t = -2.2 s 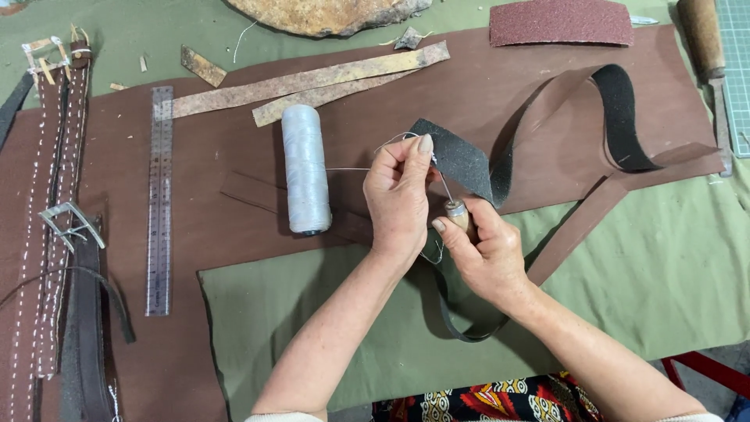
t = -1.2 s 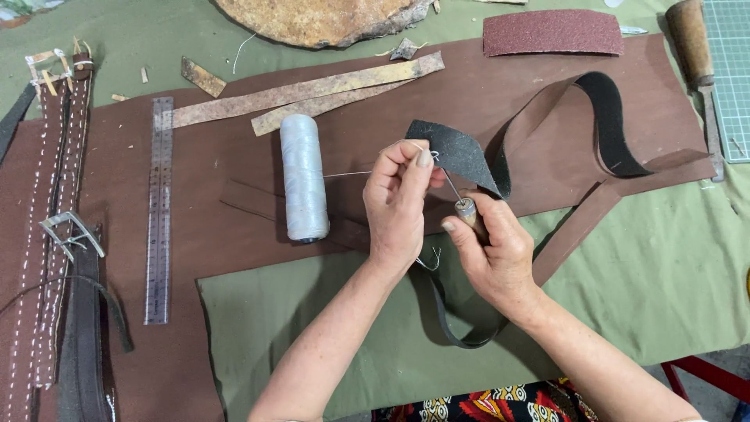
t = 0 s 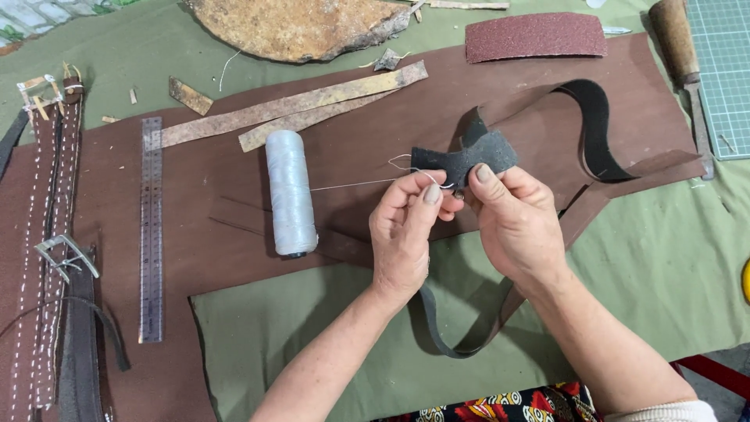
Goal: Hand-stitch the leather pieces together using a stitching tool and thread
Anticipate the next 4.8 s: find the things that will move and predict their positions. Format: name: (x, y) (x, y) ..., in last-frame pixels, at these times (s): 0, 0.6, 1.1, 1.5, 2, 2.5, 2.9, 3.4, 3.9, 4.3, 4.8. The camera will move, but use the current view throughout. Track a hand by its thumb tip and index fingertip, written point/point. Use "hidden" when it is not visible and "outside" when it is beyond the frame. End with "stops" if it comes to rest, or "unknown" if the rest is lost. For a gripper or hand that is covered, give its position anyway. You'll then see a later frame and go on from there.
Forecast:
wooden-handled stitching awl: hidden hidden hidden (433, 204) (442, 210) (443, 216) (443, 222) (452, 207) (439, 210) (437, 216) (445, 215)
long brown and black leather strap: (475, 155) (472, 159) (476, 169) (448, 173) (439, 171) (435, 178) (434, 184) (442, 166) (432, 173) stops
white stitching thread: (410, 168) (408, 174) (403, 184) (413, 177) (407, 180) (405, 186) (405, 190) (414, 172) (405, 186) (395, 191) (400, 182)
left hand: (435, 188)/(439, 176) (442, 195)/(434, 184) (441, 205)/(436, 196) (410, 188)/(408, 173) (387, 167)/(397, 167) (386, 168)/(393, 174) (385, 166)/(394, 171) (393, 169)/(399, 177) (402, 170)/(399, 174) (390, 163)/(387, 171) (381, 160)/(384, 171)
right hand: (483, 174)/(478, 188) (471, 178)/(466, 195) (467, 186)/(457, 199) (441, 212)/(433, 187) (450, 213)/(430, 201) (452, 218)/(433, 206) (451, 224)/(434, 215) (461, 209)/(445, 196) (442, 212)/(432, 196) (442, 221)/(431, 206) (450, 217)/(438, 202)

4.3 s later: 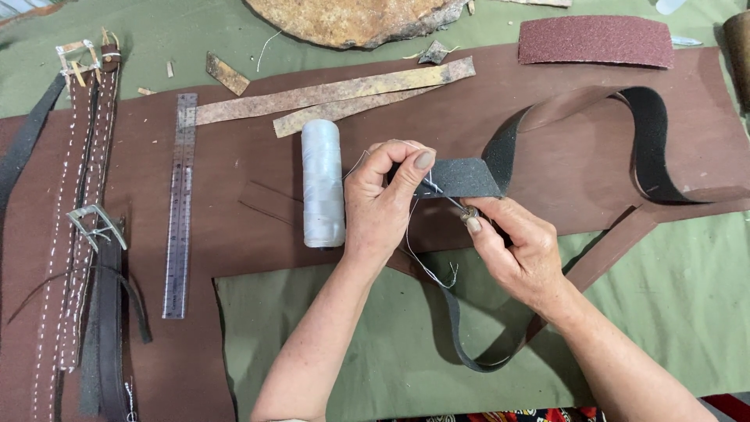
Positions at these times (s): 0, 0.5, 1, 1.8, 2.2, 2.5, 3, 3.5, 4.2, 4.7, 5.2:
wooden-handled stitching awl: (469, 215) (478, 214) (479, 209) (482, 204) (482, 203) (482, 201) (475, 209) (477, 204) (456, 222) (467, 221) (474, 208)
long brown and black leather strap: (469, 177) (474, 175) (490, 162) (491, 154) (492, 158) (489, 162) (474, 165) (480, 165) (460, 184) (464, 178) (472, 168)
white stitching thread: (431, 184) (436, 176) (450, 166) (452, 159) (460, 161) (462, 159) (442, 168) (448, 166) (424, 161) (426, 186) (439, 170)
left hand: (429, 154)/(425, 163) (420, 150)/(420, 162) (436, 162)/(434, 149) (440, 176)/(448, 165) (436, 164)/(431, 163) (431, 169)/(419, 132) (476, 185)/(422, 159) (435, 170)/(436, 163) (413, 178)/(426, 171) (409, 178)/(422, 173) (421, 191)/(437, 189)
right hand: (474, 220)/(464, 203) (483, 217)/(472, 200) (488, 214)/(471, 202) (487, 208)/(476, 194) (489, 209)/(479, 194) (488, 206)/(481, 189) (473, 212)/(470, 194) (478, 210)/(477, 190) (456, 229)/(453, 211) (471, 227)/(467, 208) (476, 216)/(474, 195)

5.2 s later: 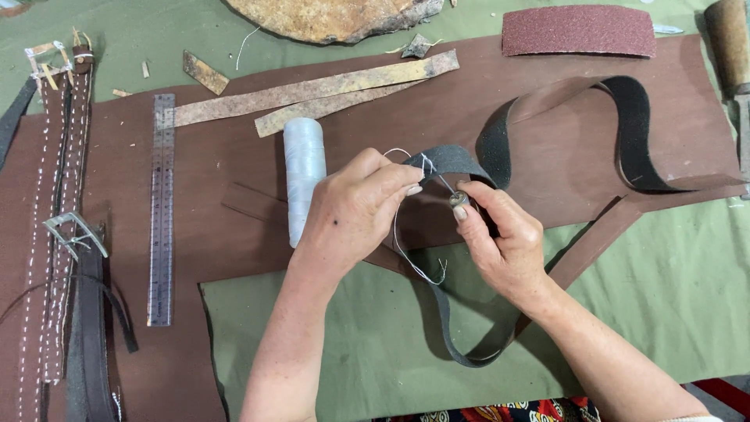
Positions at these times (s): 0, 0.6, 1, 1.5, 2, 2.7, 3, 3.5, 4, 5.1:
long brown and black leather strap: (455, 159) (458, 155) (459, 150) (462, 149) (460, 150) (460, 151) (456, 156) (453, 156) (452, 154) (442, 144)
white stitching thread: (422, 163) (426, 156) (434, 150) (436, 150) (429, 143) (438, 154) (426, 156) (420, 151) stops
left hand: (405, 185)/(421, 182) (404, 156)/(408, 149) (427, 171)/(432, 159) (423, 165)/(423, 161) (409, 159)/(405, 148) (442, 182)/(438, 185) (405, 155)/(406, 150) (424, 161)/(415, 142) (436, 173)/(418, 143) (410, 156)/(414, 139)
right hand: (461, 208)/(459, 187) (456, 204)/(462, 181) (463, 198)/(468, 177) (465, 197)/(468, 178) (464, 197)/(469, 178) (467, 194)/(471, 176) (456, 202)/(460, 181) (455, 203)/(461, 183) (456, 200)/(462, 181) (458, 203)/(450, 193)

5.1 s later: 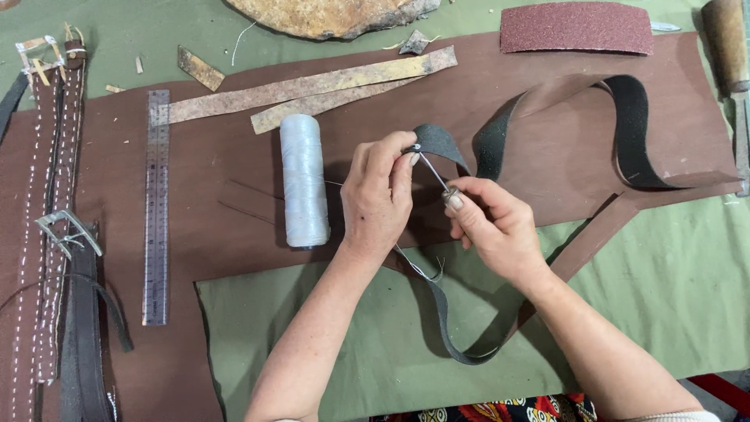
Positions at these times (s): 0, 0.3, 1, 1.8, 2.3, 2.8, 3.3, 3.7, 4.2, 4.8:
wooden-handled stitching awl: (451, 196) (458, 192) (456, 217) (450, 203) (457, 221) (454, 195) (451, 196) (449, 199) (459, 213) (459, 220)
long brown and black leather strap: (439, 141) (444, 140) (451, 138) (453, 146) (434, 130) (419, 123) (422, 124) (414, 119) stops
white stitching thread: (416, 148) (413, 142) (412, 139) (419, 141) (400, 247) (399, 248) (401, 249) (423, 155) (424, 163) (421, 162)
left hand: (408, 153)/(411, 135) (409, 153)/(411, 145) (402, 147)/(404, 148) (415, 151)/(410, 156) (406, 143)/(408, 157) (411, 157)/(413, 160) (412, 160)/(412, 159) (392, 155)/(390, 151) (406, 156)/(404, 149) (398, 153)/(398, 149)
right hand: (456, 200)/(447, 190) (455, 198)/(458, 181) (456, 191)/(441, 204) (450, 206)/(447, 200) (458, 195)/(443, 214) (452, 198)/(451, 194) (453, 198)/(447, 199) (452, 205)/(453, 198) (462, 187)/(447, 206) (462, 192)/(453, 229)

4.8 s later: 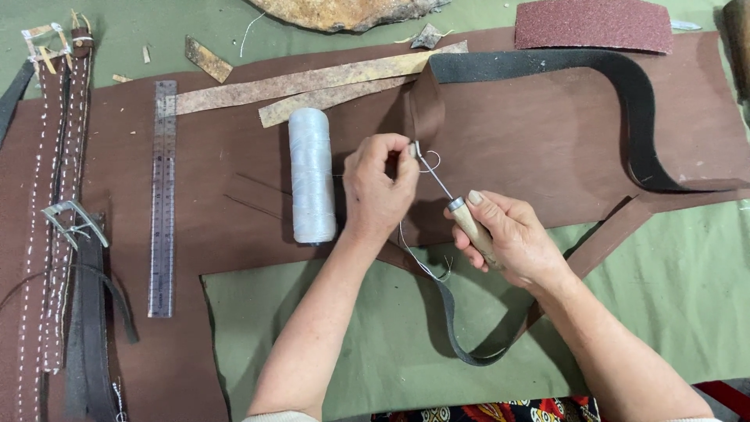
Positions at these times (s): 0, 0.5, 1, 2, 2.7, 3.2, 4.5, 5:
wooden-handled stitching awl: (466, 219) (460, 196) (466, 203) (469, 190) (477, 193) (479, 195) (528, 154) (528, 154)
long brown and black leather strap: (425, 114) (425, 114) (431, 115) (435, 114) (430, 114) (425, 113) (459, 129) (457, 133)
white stitching thread: (429, 159) (428, 158) (429, 153) (428, 143) (433, 152) (431, 154) (439, 167) (436, 170)
left hand: (406, 150)/(406, 145) (404, 147)/(402, 145) (416, 150)/(414, 148) (423, 154)/(422, 153) (417, 152)/(416, 149) (412, 150)/(409, 147) (421, 152)/(418, 176) (459, 190)/(454, 182)
right hand: (471, 191)/(460, 228) (451, 204)/(465, 188) (470, 190)/(454, 195) (451, 203)/(473, 176) (462, 200)/(482, 178) (468, 202)/(484, 180) (490, 172)/(489, 166) (473, 183)/(470, 178)

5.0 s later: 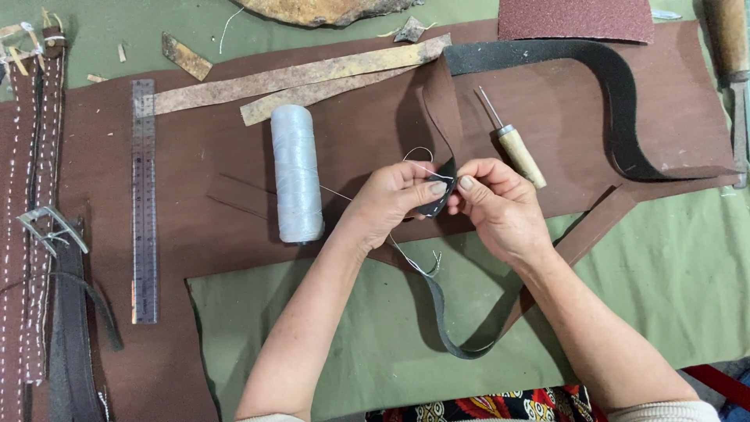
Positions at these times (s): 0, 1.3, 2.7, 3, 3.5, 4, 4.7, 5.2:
long brown and black leather strap: (444, 127) (426, 130) (423, 132) (422, 130) (414, 130) (417, 133) (414, 133) (418, 138)
white stitching thread: (424, 164) (451, 175) (463, 172) (452, 172) (478, 156) (436, 178) stops
left hand: (447, 184)/(442, 176) (435, 172)/(431, 178) (434, 174)/(435, 173) (434, 174)/(429, 174) (428, 166)/(423, 169) (432, 174)/(428, 172) stops
right hand: (461, 177)/(458, 172) (473, 177)/(482, 178) (623, 104)/(625, 111) (454, 193)/(456, 151) (591, 114)/(583, 114) (451, 178)/(444, 171) (456, 177)/(454, 175) (449, 179)/(447, 177)

